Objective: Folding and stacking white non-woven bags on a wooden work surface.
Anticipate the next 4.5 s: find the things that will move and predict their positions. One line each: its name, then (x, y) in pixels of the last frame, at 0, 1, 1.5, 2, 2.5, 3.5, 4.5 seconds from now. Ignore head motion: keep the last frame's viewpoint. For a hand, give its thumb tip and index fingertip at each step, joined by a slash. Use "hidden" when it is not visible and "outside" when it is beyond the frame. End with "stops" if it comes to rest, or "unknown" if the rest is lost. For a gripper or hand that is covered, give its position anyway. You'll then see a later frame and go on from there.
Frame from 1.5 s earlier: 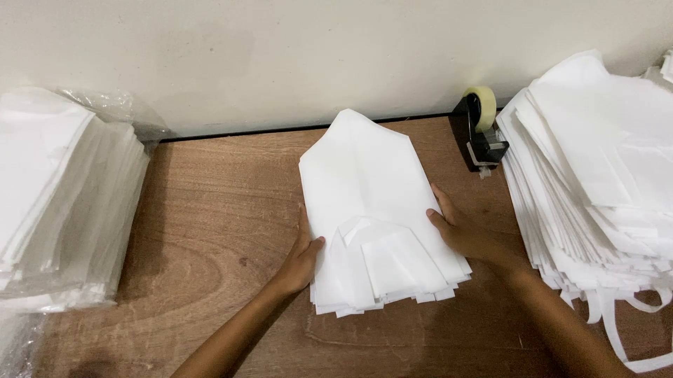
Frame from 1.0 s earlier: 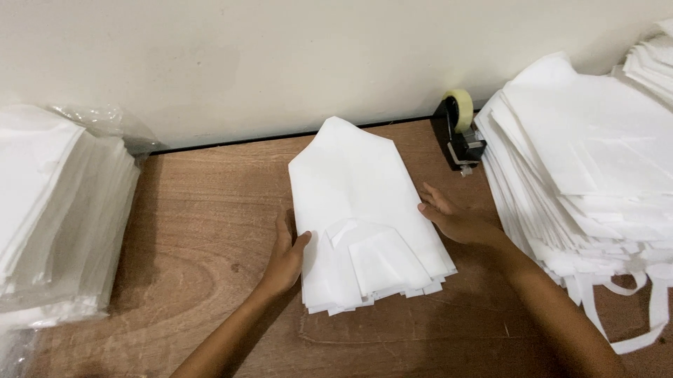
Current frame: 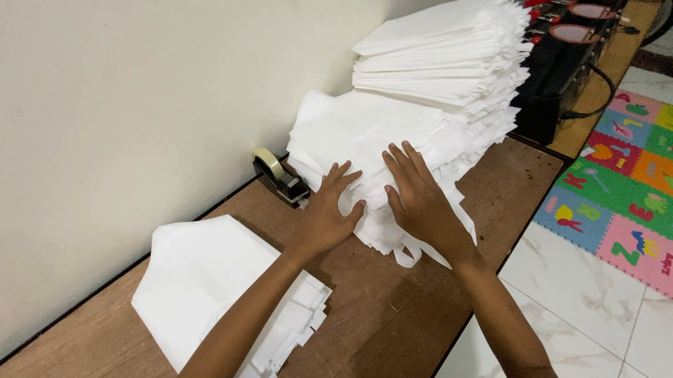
white non-woven bag: (363, 136) (303, 176) (237, 284) (235, 292) (245, 288) (242, 292) (237, 290)
left hand: (363, 202)/(361, 175) (263, 232)/(272, 226) outside outside (157, 331)/(136, 320) (162, 343)/(128, 320) (174, 338)/(144, 317)
right hand: (387, 186)/(381, 152) (354, 204)/(338, 181) (310, 305)/(270, 300) (285, 313)/(268, 295) (257, 240)/(253, 228) (263, 246)/(259, 232) (260, 247)/(262, 233)

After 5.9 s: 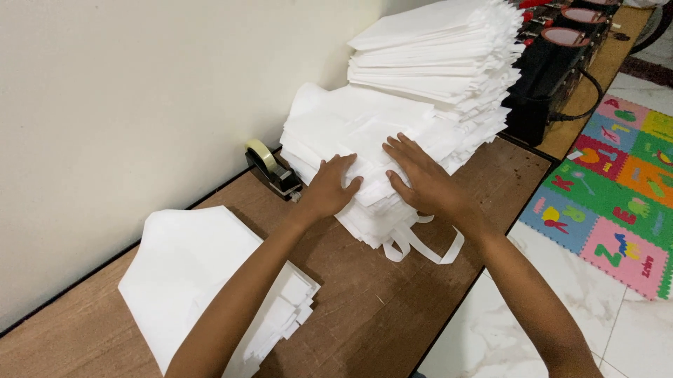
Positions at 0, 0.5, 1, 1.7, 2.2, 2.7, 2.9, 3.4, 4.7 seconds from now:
white non-woven bag: (357, 126) (350, 137) (303, 167) (218, 278) (225, 275) (224, 277) (213, 282) (218, 278) (200, 281)
left hand: (360, 179)/(354, 157) (340, 178)/(348, 180) (234, 195)/(240, 196) (157, 303)/(136, 293) (150, 317)/(128, 308) (128, 330)/(115, 315) (153, 331)/(109, 320) outside/(169, 341) (343, 193)/(330, 155)
right hand: (390, 175)/(383, 148) (376, 188)/(367, 162) (317, 211)/(308, 200) (236, 290)/(230, 286) (249, 256)/(248, 222) (249, 253)/(253, 217) (270, 296)/(253, 228) (319, 300)/(274, 255) (353, 170)/(345, 145)

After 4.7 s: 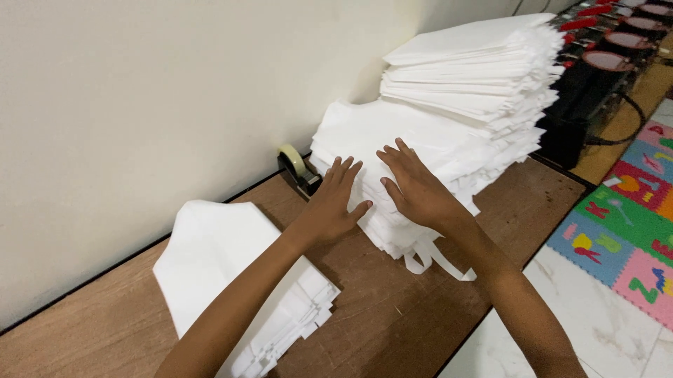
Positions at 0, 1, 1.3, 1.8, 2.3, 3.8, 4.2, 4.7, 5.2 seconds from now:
white non-woven bag: (379, 142) (377, 149) (314, 176) (246, 274) (233, 280) (224, 286) (225, 276) stops
left hand: (372, 202)/(361, 165) (348, 195)/(358, 189) (248, 192)/(254, 183) (173, 262)/(180, 255) (167, 266)/(149, 263) (167, 271)/(143, 258) (257, 211)/(241, 180) (368, 186)/(366, 157) (378, 184)/(382, 181)
right hand: (383, 180)/(377, 156) (381, 203)/(373, 187) (337, 214)/(322, 192) (284, 350)/(243, 326) (250, 376)/(232, 335) (265, 235)/(274, 203) (310, 208)/(303, 173) (406, 163)/(398, 144) (410, 174)/(407, 164)

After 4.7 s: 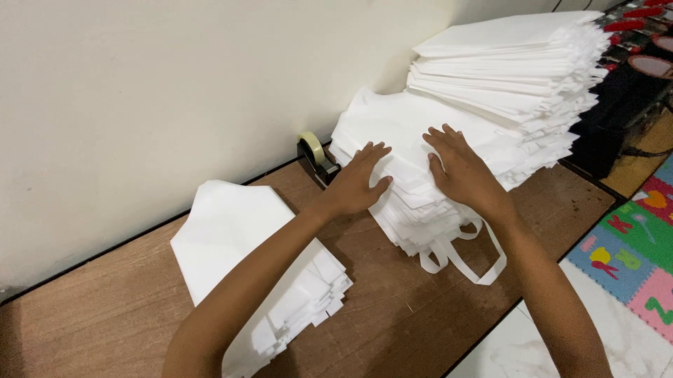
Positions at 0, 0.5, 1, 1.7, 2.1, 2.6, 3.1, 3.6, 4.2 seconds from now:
white non-woven bag: (402, 136) (401, 136) (391, 139) (248, 240) (239, 265) (252, 258) stops
left hand: (390, 179)/(391, 149) (400, 177)/(403, 175) (372, 159)/(381, 159) (194, 215)/(202, 211) (190, 259)/(160, 247) (198, 267)/(170, 258) (204, 277)/(173, 263) (203, 275)/(175, 262) (233, 209)/(221, 180)
right hand: (432, 157)/(425, 137) (434, 170)/(431, 159) (409, 175)/(403, 166) (267, 291)/(249, 281) (259, 340)/(250, 321) (289, 221)/(295, 205) (292, 225)/(289, 208) (293, 226)/(290, 208) (309, 208)/(305, 176)

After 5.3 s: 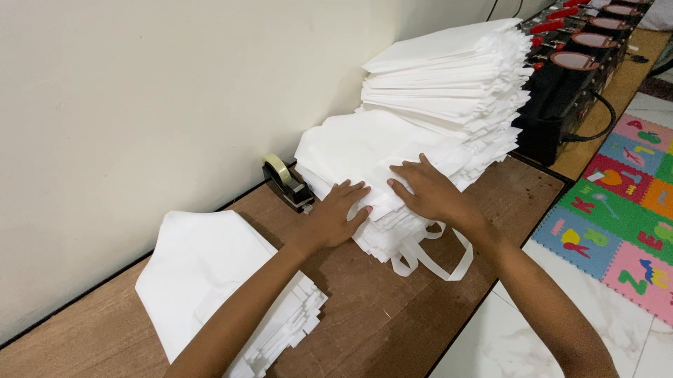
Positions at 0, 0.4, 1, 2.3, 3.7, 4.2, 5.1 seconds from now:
white non-woven bag: (368, 158) (359, 158) (246, 240) (224, 288) (221, 291) (209, 296) (209, 296)
left hand: (369, 208)/(369, 191) (334, 184)/(345, 190) (162, 238)/(197, 234) (161, 313)/(137, 303) (142, 300)/(127, 298) (256, 209)/(250, 189) (370, 224)/(370, 203)
right hand: (393, 184)/(392, 171) (371, 200)/(370, 185) (270, 283)/(238, 270) (254, 240)/(258, 235) (261, 232)/(265, 221) (297, 214)/(280, 186) (376, 204)/(384, 187)

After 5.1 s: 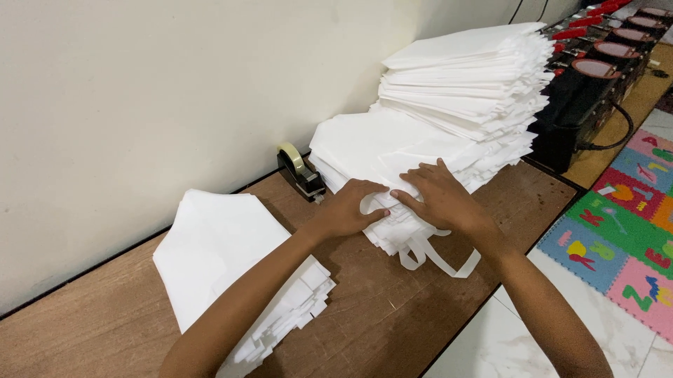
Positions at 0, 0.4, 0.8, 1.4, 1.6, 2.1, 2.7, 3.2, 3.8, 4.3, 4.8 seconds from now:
white non-woven bag: (379, 155) (368, 159) (310, 169) (236, 252) (235, 264) (242, 263) (243, 262) (243, 261) (241, 261) (236, 264) (231, 269)
left hand: (386, 210)/(386, 192) (349, 190)/(355, 186) (244, 180)/(258, 178) (179, 249)/(167, 235) (170, 264)/(139, 250) (179, 276)/(150, 264) (179, 279)/(153, 269) (179, 281)/(154, 270) (181, 279)/(153, 268) (168, 258)/(145, 240) (271, 178)/(267, 146)
right hand: (393, 192)/(400, 177) (373, 205)/(374, 186) (324, 199)/(315, 183) (255, 318)/(238, 306) (247, 341)/(238, 320) (261, 230)/(272, 212) (271, 230)/(270, 216) (273, 227)/(272, 214) (272, 226)/(272, 214) (269, 218)/(277, 195) (326, 185)/(325, 147)

